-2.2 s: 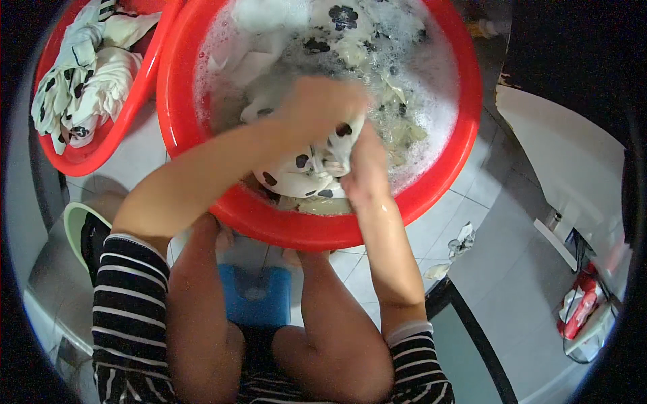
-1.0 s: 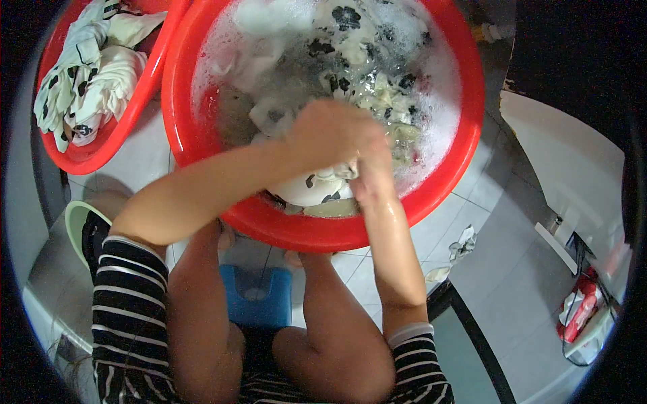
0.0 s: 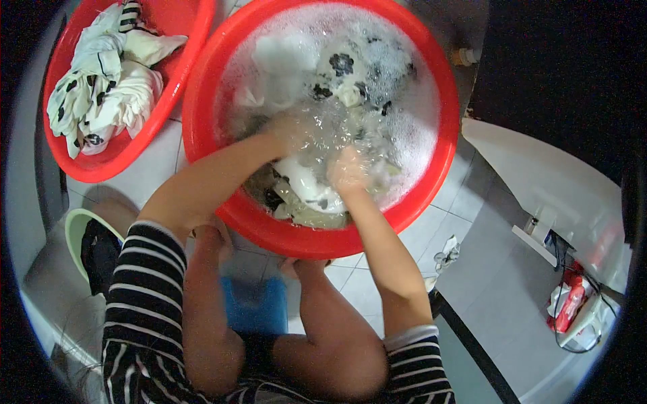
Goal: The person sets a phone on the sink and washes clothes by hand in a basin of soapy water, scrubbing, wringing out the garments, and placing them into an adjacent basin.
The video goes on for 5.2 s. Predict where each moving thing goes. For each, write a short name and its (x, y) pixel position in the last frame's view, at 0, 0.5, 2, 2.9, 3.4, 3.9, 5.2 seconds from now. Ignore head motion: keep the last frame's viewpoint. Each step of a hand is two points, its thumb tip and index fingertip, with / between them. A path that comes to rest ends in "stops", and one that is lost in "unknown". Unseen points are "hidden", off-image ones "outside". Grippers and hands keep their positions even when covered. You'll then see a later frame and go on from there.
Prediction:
white garment with black hearts: (315, 172) (392, 210) (318, 143) (311, 148) (352, 145) (371, 168) (386, 151)
left hand: (303, 149)/(313, 124) (311, 192)/(307, 128) (347, 152)/(346, 133) (294, 123)/(302, 97) (313, 150)/(313, 107) (314, 137)/(331, 116) (370, 191)/(370, 178)
right hand: (330, 144)/(333, 134) (450, 336)/(530, 257) (363, 129)/(340, 121) (312, 145)/(334, 128) (393, 144)/(389, 133) (435, 221)/(438, 194) (347, 153)/(336, 143)

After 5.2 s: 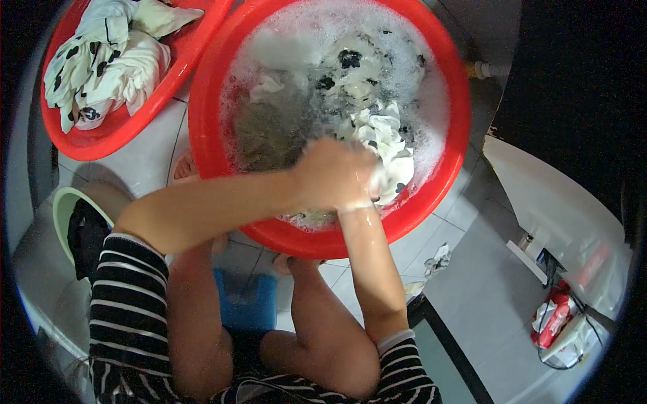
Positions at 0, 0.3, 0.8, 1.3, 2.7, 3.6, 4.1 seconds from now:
white garment with black hearts: (379, 151) (350, 143) (370, 159) (366, 148) (371, 158) (341, 136) (362, 153)
left hand: (362, 191)/(362, 177) (310, 123)/(313, 108) (300, 130)/(304, 114) (345, 194)/(354, 181) (312, 127)/(309, 119) (294, 115)/(302, 91) (293, 90)/(294, 76)
right hand: (340, 151)/(329, 140) (347, 148)/(340, 144) (323, 153)/(322, 149) (349, 134)/(333, 122) (325, 141)/(318, 141) (364, 130)/(344, 129) (312, 120)/(316, 130)

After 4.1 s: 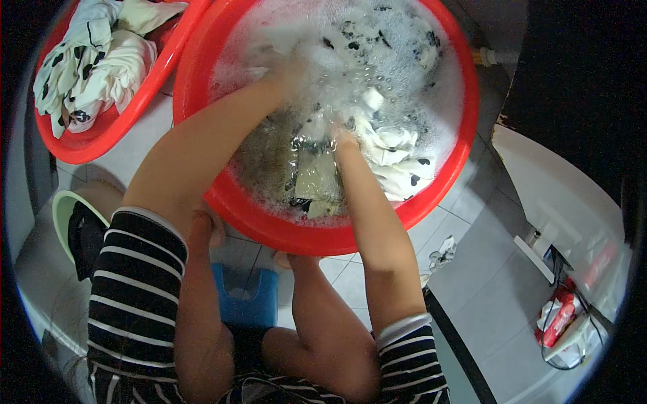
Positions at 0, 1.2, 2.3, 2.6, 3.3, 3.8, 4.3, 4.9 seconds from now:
white garment with black hearts: (379, 146) (368, 151) (346, 134) (358, 136) (391, 215) (385, 186) (394, 177) (385, 227)
left hand: (308, 78)/(308, 64) (363, 158)/(364, 133) (308, 123)/(323, 92) (328, 125)/(325, 98) (378, 371)/(428, 347) (343, 112)/(381, 139) (363, 143)/(366, 143) (371, 194)/(373, 198)
right hand: (327, 110)/(332, 121) (385, 131)/(359, 120) (328, 159)/(343, 138) (342, 162)/(346, 144) (423, 198)/(395, 173) (407, 203)/(376, 171) (421, 184)/(406, 159) (356, 261)/(355, 245)

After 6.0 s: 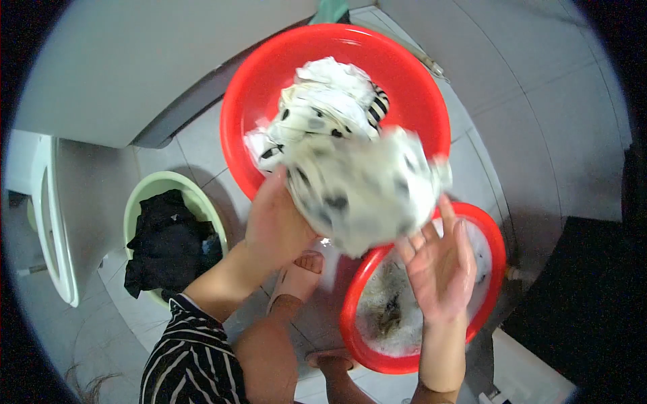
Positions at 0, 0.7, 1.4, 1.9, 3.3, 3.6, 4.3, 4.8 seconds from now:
white garment with black hearts: (359, 187) (387, 180) stops
olive green pants: (384, 311) (384, 311) (384, 311) (369, 305) (400, 318) (425, 340) (376, 316) (417, 321)
left hand: (276, 164)/(327, 154) (356, 187)/(356, 143) (407, 269)/(426, 239) (393, 285)/(405, 262) (385, 296)/(402, 276) (395, 308)/(414, 290) (398, 289)/(402, 268) (412, 321)/(424, 306)
right hand: (460, 223)/(434, 192) (368, 190)/(379, 166) (443, 285)/(435, 266) (386, 310)/(398, 302) (435, 330)/(432, 323) (462, 376)/(459, 360) (394, 301)/(405, 297) (418, 330)/(438, 314)

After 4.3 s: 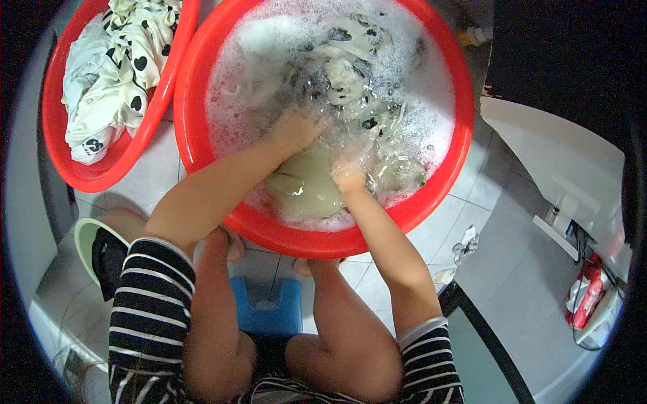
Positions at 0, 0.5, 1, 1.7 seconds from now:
olive green pants: (323, 180) (349, 160) (378, 187) (380, 202)
left hand: (320, 133)/(311, 107) (336, 167)/(340, 134) (291, 145)/(298, 126) (294, 123)/(311, 117)
right hand: (331, 150)/(343, 135) (354, 174)/(376, 133) (432, 208)/(429, 174) (504, 245)/(490, 194)

